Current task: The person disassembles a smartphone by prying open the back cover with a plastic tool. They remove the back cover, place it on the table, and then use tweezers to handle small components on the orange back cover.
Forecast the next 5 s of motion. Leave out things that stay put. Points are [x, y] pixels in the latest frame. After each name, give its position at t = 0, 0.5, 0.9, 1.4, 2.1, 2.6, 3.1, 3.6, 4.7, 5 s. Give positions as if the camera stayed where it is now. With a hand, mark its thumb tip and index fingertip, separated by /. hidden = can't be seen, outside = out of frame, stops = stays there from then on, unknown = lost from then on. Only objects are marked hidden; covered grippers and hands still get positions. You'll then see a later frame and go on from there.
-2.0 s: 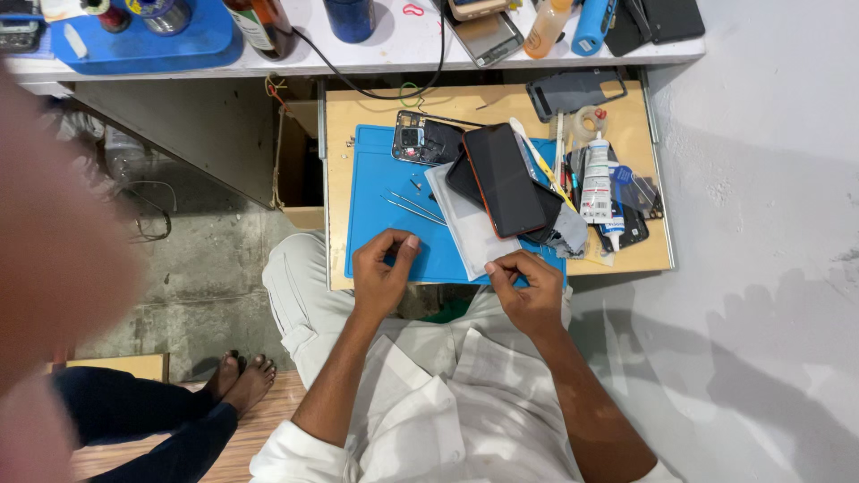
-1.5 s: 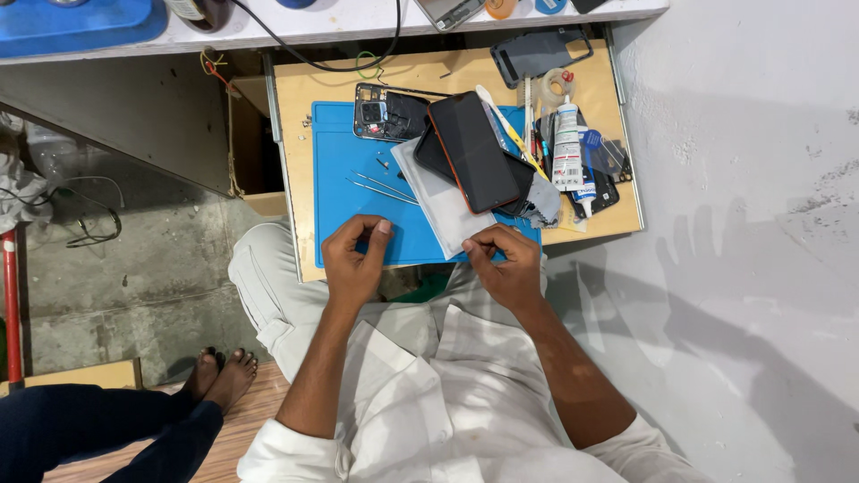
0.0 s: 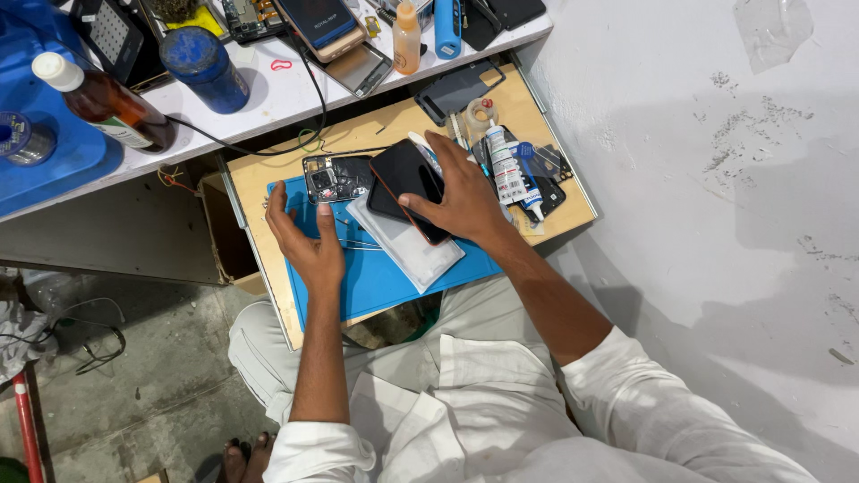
orange-edged smartphone: [411, 185] [411, 185] [411, 185] [400, 179] [332, 278] [324, 280] [319, 282] stops
black phone case: [381, 200] [381, 200] [381, 200] [381, 200] [418, 198] [447, 137] [465, 135] [472, 138] stops
translucent plastic box: [407, 246] [407, 246] [407, 246] [407, 246] [407, 246] [407, 246] [407, 246] [400, 220] [489, 118] [527, 107]
left hand: [325, 202]/[282, 183] [315, 201]/[303, 193] [310, 216]/[309, 212] [352, 245]/[354, 248] [279, 271]/[301, 263] [274, 278]/[293, 264] [268, 278]/[282, 260] [270, 277]/[283, 251] [261, 275]/[277, 254] [265, 272]/[279, 253]
right hand: [402, 202]/[431, 136] [452, 235]/[469, 158] [458, 229]/[464, 166] [410, 215]/[428, 149] [438, 246]/[437, 172] [463, 183]/[483, 104] [467, 177]/[490, 111] [417, 269]/[419, 218] [508, 147]/[524, 106] [530, 126]/[551, 102]

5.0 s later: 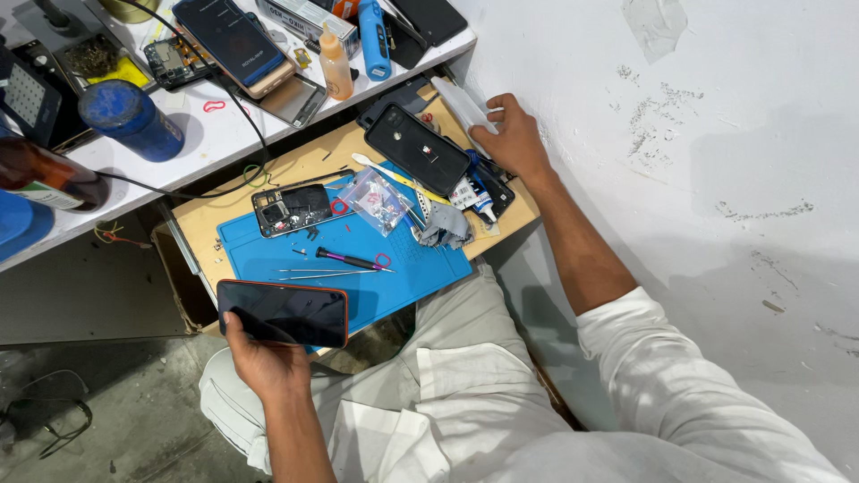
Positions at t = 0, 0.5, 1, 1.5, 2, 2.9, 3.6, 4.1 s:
orange-edged smartphone: [283, 314] [290, 315] [295, 311] [329, 303] [318, 314] [320, 323] stops
black phone case: [417, 149] [417, 149] [417, 149] [407, 147] [454, 117] [358, 205] stops
small grey cloth: [446, 225] [446, 225] [508, 155] [497, 153] stops
white glue tube: [464, 195] [464, 195] [464, 195] [464, 195] [464, 195] hidden [456, 172] [472, 177]
left hand: [226, 319]/[240, 296] [231, 316]/[248, 295] [238, 310]/[255, 291] [276, 281]/[292, 265] [266, 288]/[285, 270] [269, 298]/[289, 284] stops
right hand: [472, 132]/[490, 106] [436, 223]/[445, 192] [516, 142]/[511, 133] [421, 210]/[440, 129] [470, 170]/[501, 98] [421, 192]/[436, 158] [449, 176]/[455, 165] [436, 241]/[439, 240]

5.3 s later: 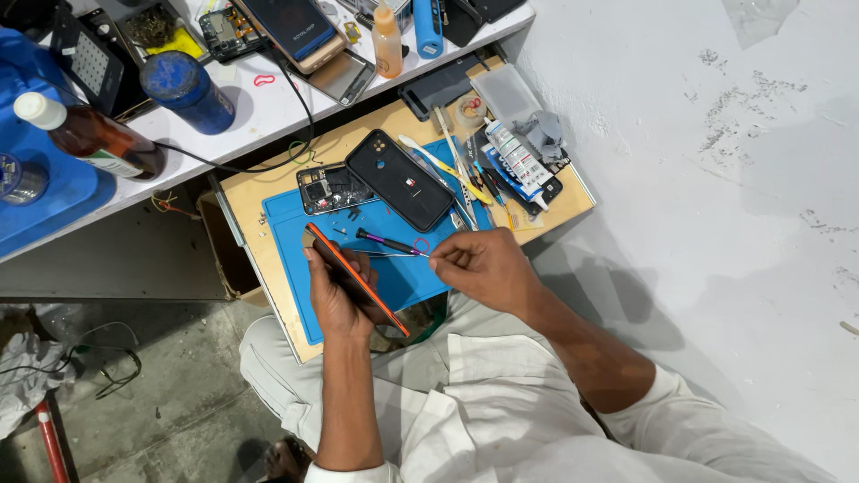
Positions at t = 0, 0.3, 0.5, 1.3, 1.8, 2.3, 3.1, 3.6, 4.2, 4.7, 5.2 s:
orange-edged smartphone: [356, 280] [375, 290] [375, 285] [385, 285] [380, 295] [387, 304] [371, 211] [365, 231] [358, 231] [371, 229] [396, 253]
left hand: [304, 251]/[340, 255] [345, 250]/[367, 242] [359, 245]/[371, 244] [385, 245]/[388, 235] [404, 263]/[394, 246] [428, 290]/[405, 251] [326, 230]/[326, 216] [348, 205]/[342, 210] [363, 209]/[317, 204] [401, 221]/[341, 189] [396, 234]/[375, 198]
right hand: [430, 266]/[424, 261] [391, 240]/[376, 223] [403, 241]/[384, 228] [427, 242]/[415, 231] [436, 259]/[438, 245] [431, 255]/[417, 234] [425, 239]/[429, 196] [413, 260]/[406, 231] [419, 262]/[416, 247] [416, 280]/[427, 250] [409, 208]/[396, 162]

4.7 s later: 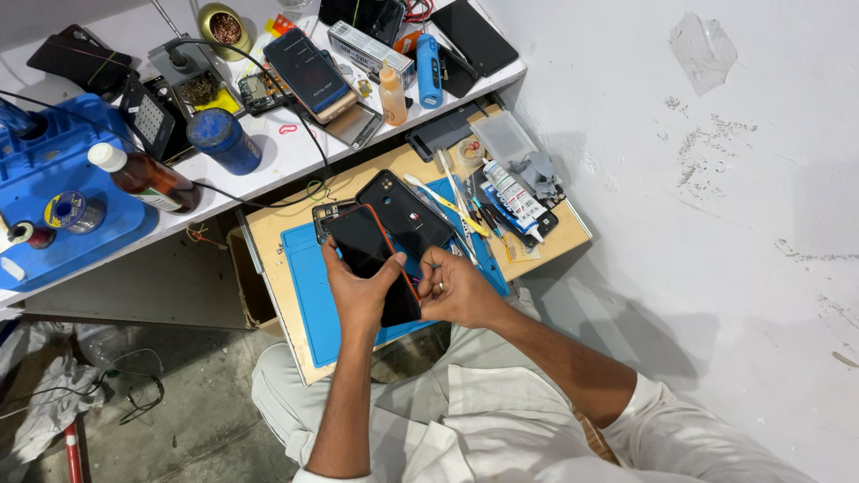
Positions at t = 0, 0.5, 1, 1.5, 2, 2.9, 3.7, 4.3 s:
orange-edged smartphone: [376, 264] [399, 286] [379, 268] [385, 277] [384, 279] [411, 243] [417, 237] [412, 247]
left hand: [402, 256]/[350, 229] [398, 268]/[380, 236] [378, 254]/[362, 230] [391, 264]/[365, 235] [395, 265]/[368, 241] [410, 291]/[388, 235] [431, 295]/[405, 246] [406, 275]/[392, 230]
right hand: [417, 311]/[427, 283] [410, 245]/[398, 205] [405, 276]/[391, 244] [405, 275]/[389, 247] [405, 267]/[396, 252] [408, 272]/[409, 224] [413, 273]/[414, 209] [417, 296]/[422, 214]

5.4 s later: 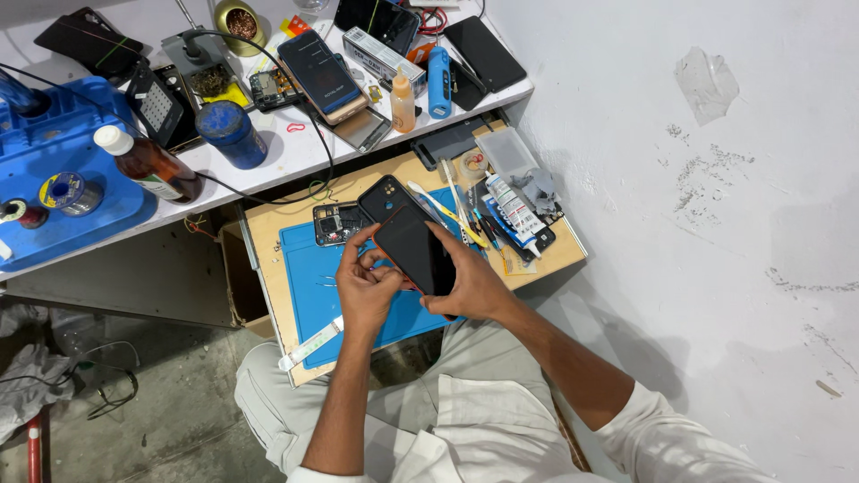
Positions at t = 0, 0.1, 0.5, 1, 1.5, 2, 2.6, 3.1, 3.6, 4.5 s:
orange-edged smartphone: [419, 254] [419, 254] [424, 256] [425, 257] [409, 232] [395, 244] [392, 247] [393, 258] [356, 267] [315, 306]
flat white pry tool: [311, 345] [311, 345] [311, 345] [311, 345] [311, 345] [311, 345] [311, 345] [311, 345] [311, 345] [432, 263]
left hand: [397, 268]/[379, 225] [394, 266]/[379, 229] [387, 261]/[383, 237] [380, 253]/[381, 233] [422, 254]/[378, 223] [415, 254]/[366, 221] [415, 272]/[355, 223] [422, 291]/[353, 227] [386, 288]/[319, 239] [264, 309]/[286, 289]
right hand: [427, 304]/[430, 224] [428, 305]/[429, 224] [435, 306]/[431, 225] [440, 308]/[432, 226] [425, 279]/[427, 203] [435, 295]/[429, 230] [429, 297]/[424, 239] [415, 253]/[402, 223] [394, 274]/[384, 260] [447, 276]/[429, 245]

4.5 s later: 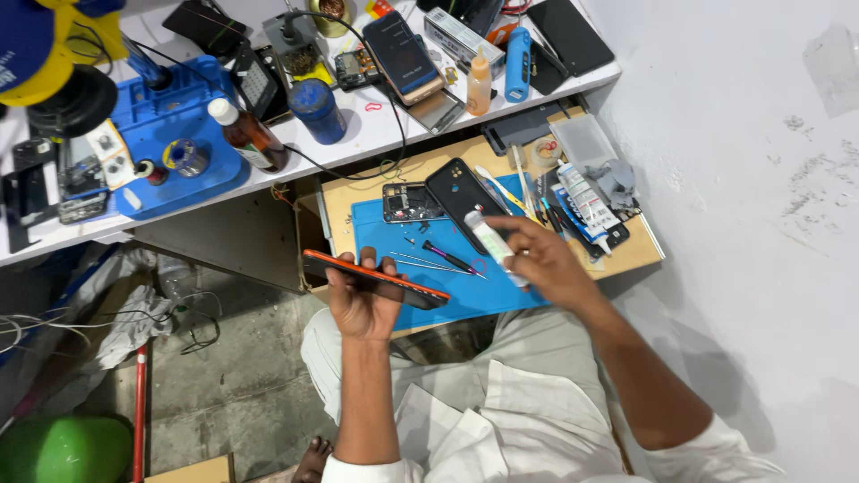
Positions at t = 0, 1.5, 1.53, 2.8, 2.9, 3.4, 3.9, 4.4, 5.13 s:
orange-edged smartphone: [376, 279] [414, 273] [415, 274] [413, 274] [413, 274] [415, 277] [412, 273] [406, 274] [424, 282]
flat white pry tool: [497, 247] [511, 251] [512, 253] [497, 265] [490, 280] [498, 268] [491, 246] [480, 302] [492, 241]
left hand: [329, 277]/[350, 260] [394, 274]/[413, 258] [395, 274]/[412, 258] [414, 271]/[414, 256] [414, 270]/[413, 256] [413, 275]/[416, 258] [421, 271]/[412, 250] [427, 269]/[417, 248] [404, 273]/[408, 255]
right hand: [505, 265]/[490, 232] [462, 277]/[463, 255] [462, 277]/[461, 256] [451, 271]/[454, 263] [445, 271]/[454, 265] [451, 271]/[455, 262] [445, 261]/[449, 254] [434, 273]/[446, 262] [443, 263]/[447, 248]

